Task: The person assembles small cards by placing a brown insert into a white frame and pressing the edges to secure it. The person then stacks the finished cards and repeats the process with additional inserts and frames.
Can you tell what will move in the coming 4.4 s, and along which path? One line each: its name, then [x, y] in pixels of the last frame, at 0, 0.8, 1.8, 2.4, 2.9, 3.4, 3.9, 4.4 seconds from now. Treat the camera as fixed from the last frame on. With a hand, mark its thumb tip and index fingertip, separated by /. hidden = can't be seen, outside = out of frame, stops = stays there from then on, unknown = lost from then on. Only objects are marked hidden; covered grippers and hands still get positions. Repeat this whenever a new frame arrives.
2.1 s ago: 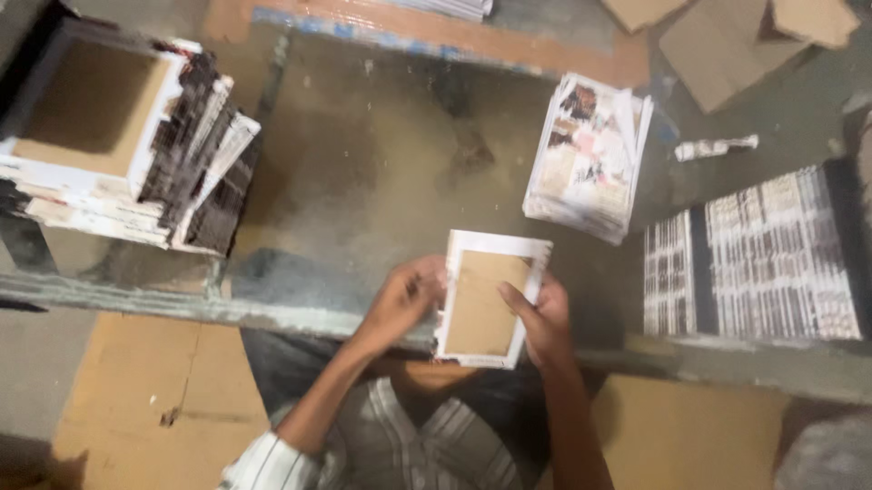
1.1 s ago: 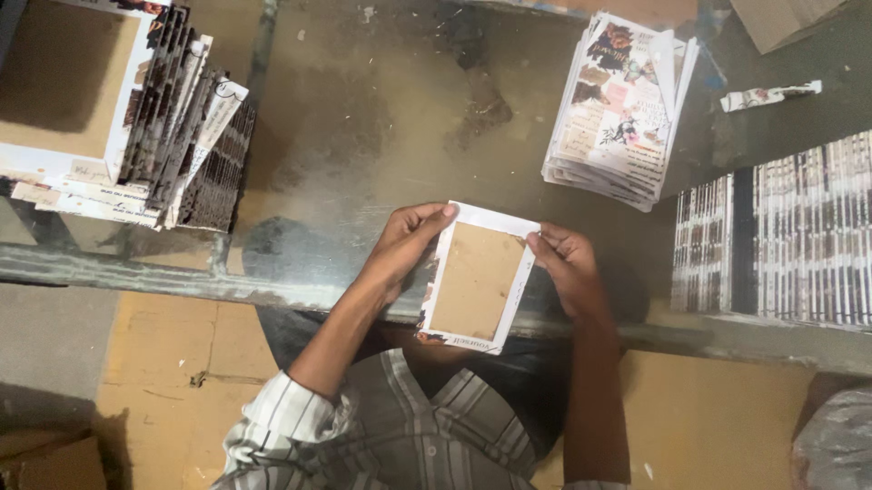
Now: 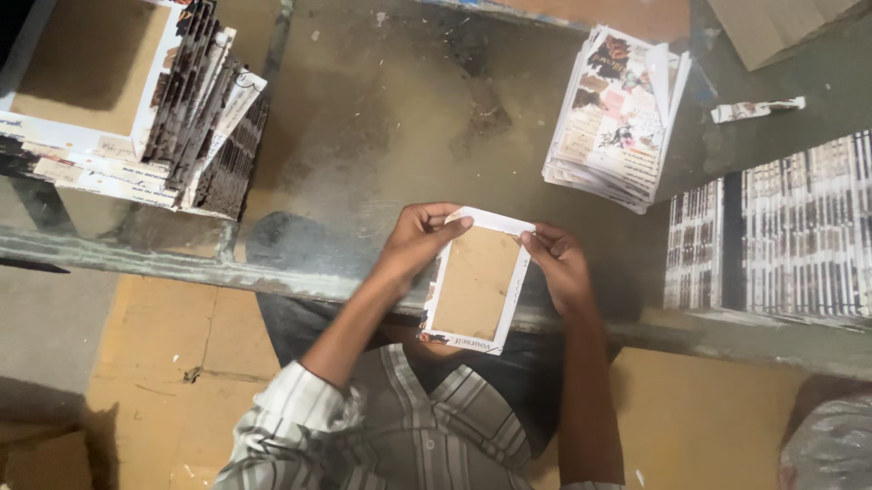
printed card with brown insert: [477, 282] [448, 300] [446, 301] [432, 309] [381, 103] [95, 53] [152, 27] [152, 27]
left hand: [468, 220]/[477, 218] [446, 284]/[462, 250] [523, 197]/[530, 161] [507, 231]/[500, 210] [298, 165]/[311, 138] [160, 160]/[93, 112] [390, 268]/[386, 239] [395, 254]/[386, 232]
right hand: [525, 234]/[518, 228] [484, 295]/[507, 244] [466, 295]/[538, 244] [434, 322]/[524, 247] [476, 307]/[556, 264] [457, 307]/[517, 252] [560, 199]/[584, 162] [577, 141]/[580, 129]

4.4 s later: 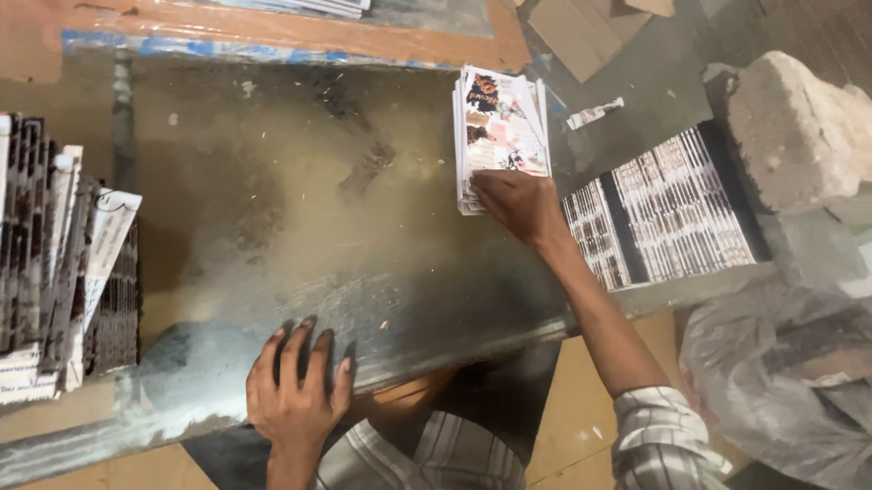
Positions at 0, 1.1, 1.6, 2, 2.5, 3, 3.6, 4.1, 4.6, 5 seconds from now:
printed card with brown insert: [503, 131] [505, 138] [523, 132] [541, 105] [557, 229] [451, 438] [416, 354] [415, 326] [417, 312] [415, 312]
left hand: [341, 353]/[324, 332] [336, 357]/[326, 338] [484, 226]/[484, 185] [479, 227]/[479, 190] [437, 176]/[437, 145] [416, 431]/[453, 382] [360, 342]/[388, 295] [362, 319]/[381, 281] [371, 321]/[380, 291] [379, 317]/[387, 290]
right hand: [478, 190]/[477, 178] [505, 165]/[503, 167] [500, 168]/[503, 167] [557, 162]/[553, 155] [656, 191]/[630, 177] [507, 362]/[487, 328] [450, 309]/[450, 283] [447, 292]/[441, 273] [450, 289]/[439, 275] [417, 317]/[406, 272]

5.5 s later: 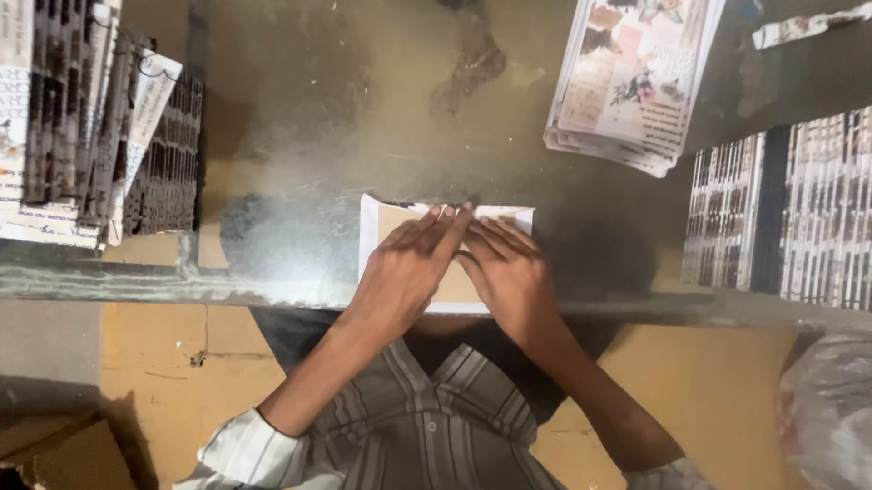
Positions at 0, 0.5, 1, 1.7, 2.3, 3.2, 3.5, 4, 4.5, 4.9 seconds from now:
printed card with brown insert: [447, 256] [450, 258] [447, 263] [422, 267] [447, 262] [465, 230] [461, 233] [466, 231] [443, 231] [475, 227]
left hand: [424, 262]/[459, 200] [431, 256]/[441, 201] [432, 290]/[399, 212] [391, 228]/[370, 228] [344, 240]/[359, 152] [432, 222]/[446, 186] [428, 227]/[445, 206] [490, 262]/[481, 192] [415, 233]/[385, 171] [450, 186]/[432, 158]
right hand: [455, 256]/[461, 225] [465, 275]/[526, 207] [463, 280]/[525, 212] [424, 302]/[517, 220] [499, 316]/[501, 307] [519, 218]/[501, 187] [495, 232]/[487, 207] [482, 254]/[540, 185] [453, 268]/[515, 196] [453, 262]/[545, 191]

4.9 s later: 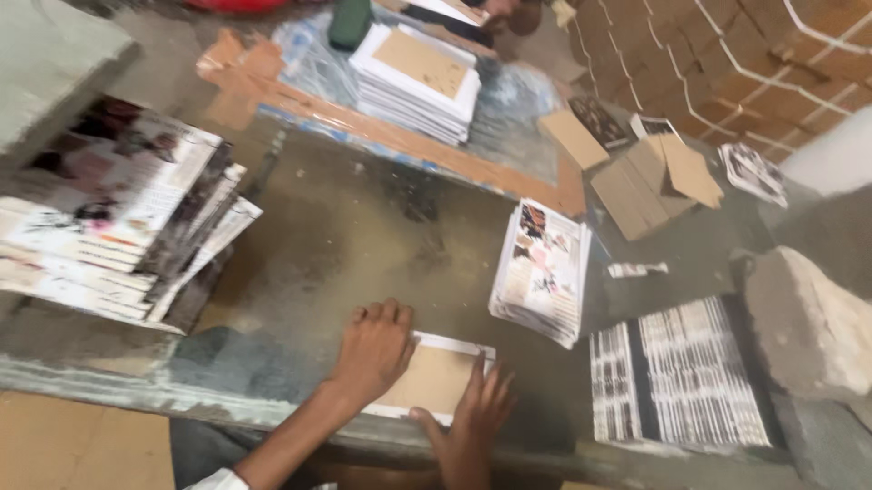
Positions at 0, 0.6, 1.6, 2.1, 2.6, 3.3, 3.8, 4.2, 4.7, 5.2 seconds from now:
printed card with brown insert: [431, 378] [427, 386] [423, 416] [410, 417] [407, 425] [407, 429] [400, 429] [393, 422] [395, 440] [390, 424]
left hand: [416, 341]/[405, 319] [398, 403]/[403, 399] [400, 348]/[412, 366] [397, 345]/[402, 374] [403, 360]/[406, 370] [403, 365]/[411, 365] [402, 350]/[407, 340] [402, 380]/[424, 342] [429, 345]/[433, 326] [459, 362]/[474, 334]
right hand: [407, 412]/[484, 355] [466, 391]/[481, 370] [481, 363]/[466, 385] [467, 369]/[451, 376] [456, 371]/[445, 370] [463, 391]/[450, 372] [454, 381]/[455, 366] [444, 381]/[449, 360] [431, 410]/[435, 373] [426, 406]/[454, 373]

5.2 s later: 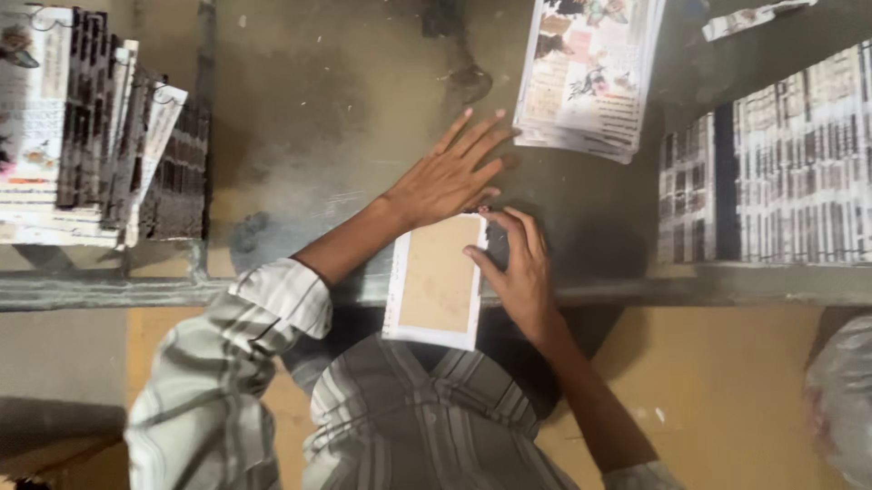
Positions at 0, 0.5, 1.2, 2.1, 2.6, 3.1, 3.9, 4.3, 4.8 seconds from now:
printed card with brown insert: [436, 278] [432, 276] [435, 285] [444, 300] stops
left hand: [500, 203]/[514, 165] [535, 132]/[549, 95] [489, 169]/[492, 133] unknown
right hand: [466, 256]/[491, 216] [461, 252]/[557, 193] [463, 256]/[552, 194] [375, 387]/[410, 327] [376, 363]/[402, 343] [340, 368]/[388, 303] [305, 403]/[275, 424] [360, 332]/[353, 310] [367, 360]/[360, 346]

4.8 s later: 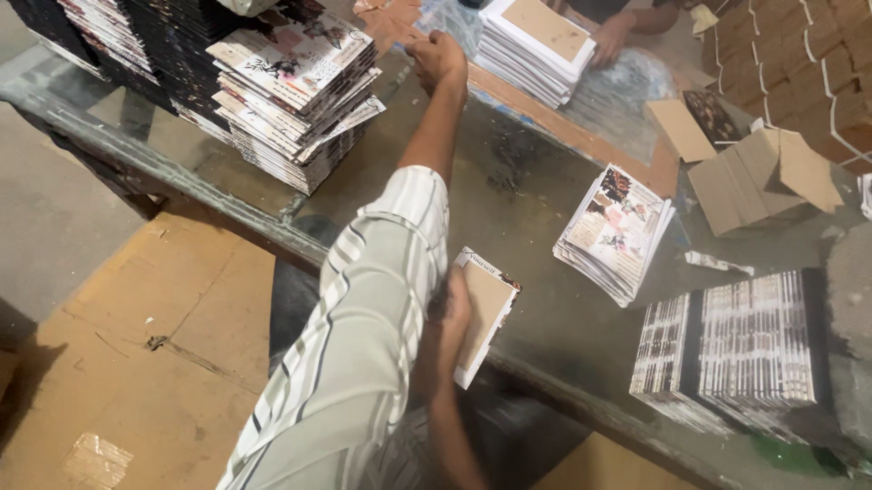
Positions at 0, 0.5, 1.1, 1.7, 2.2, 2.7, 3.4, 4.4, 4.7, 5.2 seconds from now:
left hand: [434, 38]/[421, 52] [455, 55]/[436, 54] [482, 91]/[491, 74] [463, 45]/[457, 28] [438, 46]/[430, 52] [473, 65]/[467, 63] [462, 50]/[457, 44] [539, 82]/[561, 95] [658, 448]/[690, 439] [619, 446]/[662, 427]
right hand: [437, 292]/[443, 277] [436, 247]/[460, 220] [411, 307]/[430, 306] [398, 326]/[403, 315] [443, 308]/[456, 328] [390, 361]/[420, 360] [395, 313]/[407, 281] [431, 348]/[447, 322] [551, 172]/[571, 137] [692, 91]/[727, 61]

